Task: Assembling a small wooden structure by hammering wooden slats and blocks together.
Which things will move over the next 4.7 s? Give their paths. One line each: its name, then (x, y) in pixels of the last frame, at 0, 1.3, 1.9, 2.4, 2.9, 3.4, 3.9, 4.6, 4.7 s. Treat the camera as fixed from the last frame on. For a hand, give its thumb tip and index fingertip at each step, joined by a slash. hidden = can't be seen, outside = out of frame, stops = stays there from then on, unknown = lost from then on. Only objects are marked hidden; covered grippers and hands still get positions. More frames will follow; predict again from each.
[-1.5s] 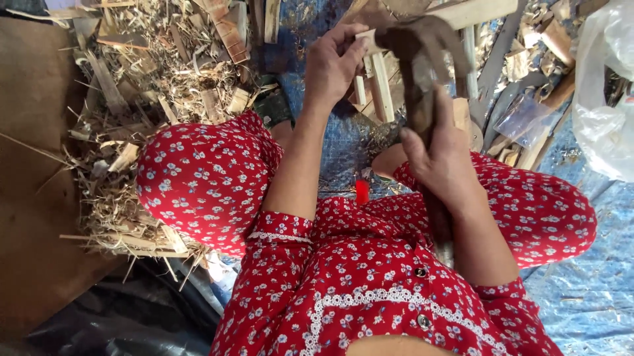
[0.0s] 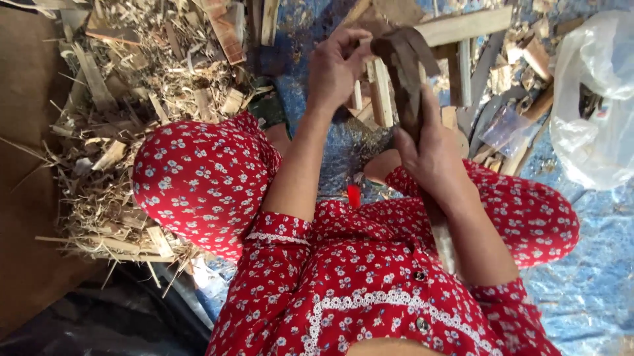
claw hammer with wooden handle: (413, 114) (425, 115) (414, 117) (428, 126) (444, 144) (420, 117) (417, 117) (421, 115) (424, 115)
small wooden slat structure: (426, 57) (427, 59) (424, 62) (438, 74) (425, 75) (431, 61) stops
left hand: (376, 47)/(369, 37) (372, 53)/(371, 41) (369, 58)/(367, 45) (371, 70)/(369, 62) (377, 62)/(371, 53) (369, 56)/(369, 38) (375, 56)/(376, 36) stops
right hand: (400, 135)/(423, 83) (413, 133)/(440, 88) (398, 138)/(424, 92) (402, 151)/(430, 109) (438, 166)/(432, 131) (406, 145)/(435, 95) (406, 140)/(429, 88) (411, 136)/(435, 88) (411, 137)/(434, 84)

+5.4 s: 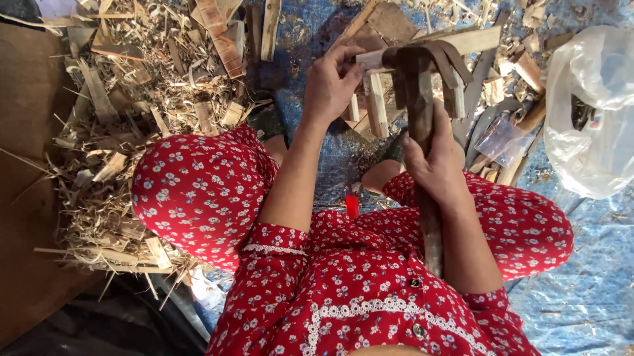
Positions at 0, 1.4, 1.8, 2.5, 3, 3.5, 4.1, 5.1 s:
claw hammer with wooden handle: (420, 124) (418, 126) (423, 127) (423, 124) (405, 133) (423, 125) (413, 133) (437, 128)
right hand: (409, 143)/(437, 101) (401, 147)/(419, 102) (405, 152)/(428, 101) (408, 152)/(439, 102) (395, 152)/(415, 103) (405, 151)/(430, 99) (403, 152)/(427, 106) (420, 153)/(451, 104)

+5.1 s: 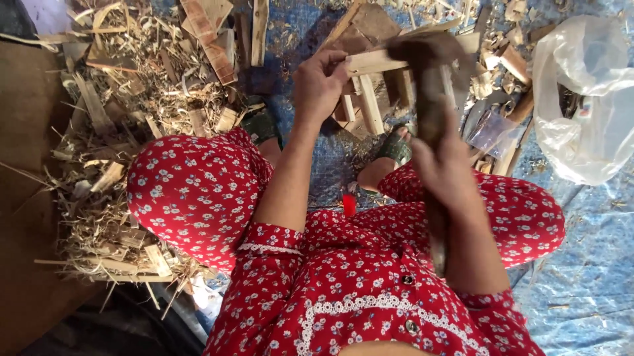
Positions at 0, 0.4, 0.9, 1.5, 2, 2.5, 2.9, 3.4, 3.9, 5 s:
claw hammer with wooden handle: (431, 121) (584, 133) (603, 162) (589, 167) (558, 241) (525, 271) (404, 119) (401, 100) (408, 94) (562, 272)
small wooden slat structure: (404, 75) (403, 72) (394, 69) (395, 68) (418, 76) (392, 54) (404, 52) (399, 53) (402, 55) (391, 64)
left hand: (347, 65)/(346, 59) (415, 76)/(426, 26) (406, 53)/(418, 18) (406, 51)/(414, 28) (406, 153)/(422, 150) (331, 41)/(345, 31) (354, 43)/(361, 35) (351, 42)/(363, 37) (350, 41)/(360, 34) (427, 64)/(434, 22)
right hand: (416, 146)/(443, 97) (544, 156)/(599, 108) (552, 173)/(610, 136) (543, 173)/(598, 139) (565, 223)/(565, 218) (557, 229)/(553, 230) (392, 140)/(414, 97) (391, 129)/(418, 84) (392, 125)/(412, 75) (600, 240)/(576, 244)

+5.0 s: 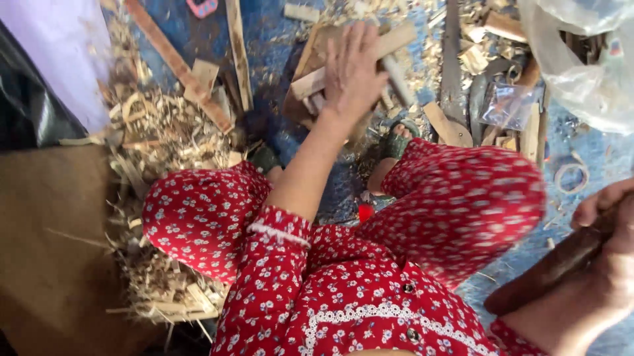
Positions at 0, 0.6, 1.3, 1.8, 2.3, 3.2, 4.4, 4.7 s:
claw hammer with wooden handle: (589, 242) (465, 162) (454, 149) stops
small wooden slat structure: (355, 77) (378, 65) (434, 37) (428, 18) (413, 26) (424, 66) (378, 84) (380, 72)
left hand: (388, 66)/(376, 28) (380, 48)/(391, 19) (412, 48)/(429, 19) (426, 50)/(433, 17) (422, 55)/(442, 19) (428, 71)/(440, 41) (430, 63)/(430, 61) (422, 56)/(426, 47)
right hand: outside/(610, 204) (453, 177)/(475, 157) (489, 94)/(487, 91) (469, 87)/(471, 85) (505, 63)/(501, 62) (500, 57)/(509, 50) (471, 43)/(452, 33) (480, 33)/(465, 23)

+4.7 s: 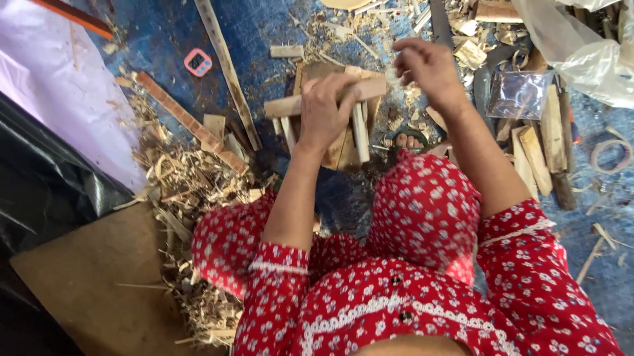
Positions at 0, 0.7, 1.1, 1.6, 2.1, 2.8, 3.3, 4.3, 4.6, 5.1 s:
small wooden slat structure: (325, 111) (330, 49) (328, 47) (330, 54) (332, 56) (314, 94) (316, 102) (321, 101) stops
small metal nail: hidden hidden hidden (396, 31) (378, 49) hidden hidden hidden hidden hidden
left hand: (355, 89)/(357, 82) (358, 66)/(355, 43) (355, 62)/(353, 42) (358, 71)/(354, 53) (359, 71)/(355, 50) (355, 83)/(351, 63) (360, 72)/(356, 74) (356, 87)/(353, 67) (360, 82)/(354, 67) (360, 77)/(354, 70)
right hand: (405, 56)/(391, 50) (363, 38)/(358, 38) (371, 58)/(363, 53) (399, 26)/(399, 32) (389, 47)/(383, 41) (359, 68)/(360, 63) (358, 69)/(350, 63) (356, 60)/(366, 62) (356, 64)/(363, 63) (350, 67)/(363, 66)

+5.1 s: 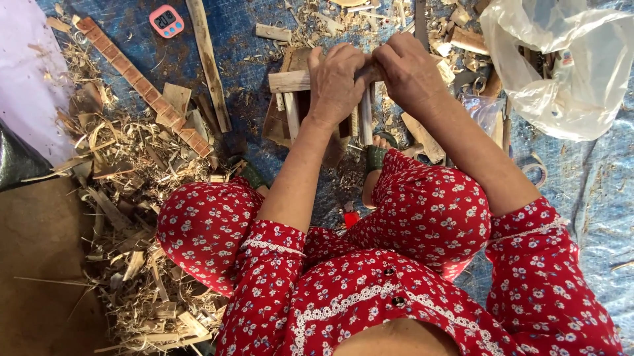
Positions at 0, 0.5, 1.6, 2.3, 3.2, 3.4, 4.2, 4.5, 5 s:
claw hammer with wooden handle: hidden hidden hidden hidden (420, 173) (422, 176) (430, 106) (428, 105) (434, 103)
small wooden slat structure: (329, 93) (328, 93) (329, 92) (332, 92) (357, 88) (361, 85) (335, 90) stops
left hand: (374, 72)/(370, 64) (375, 66)/(369, 61) (377, 78)/(372, 64) (371, 66)/(367, 62) (376, 61)/(377, 65) (377, 61)/(381, 64) (374, 58)/(374, 63) (373, 62)/(374, 65) (370, 62)/(371, 67)
right hand: (368, 60)/(381, 61) (365, 65)/(377, 63) (375, 57)/(380, 57) (368, 64)/(377, 64) (410, 185)/(423, 168) (414, 187)/(426, 167) (421, 116)/(438, 72) (419, 115)/(437, 69) (426, 119)/(436, 72)

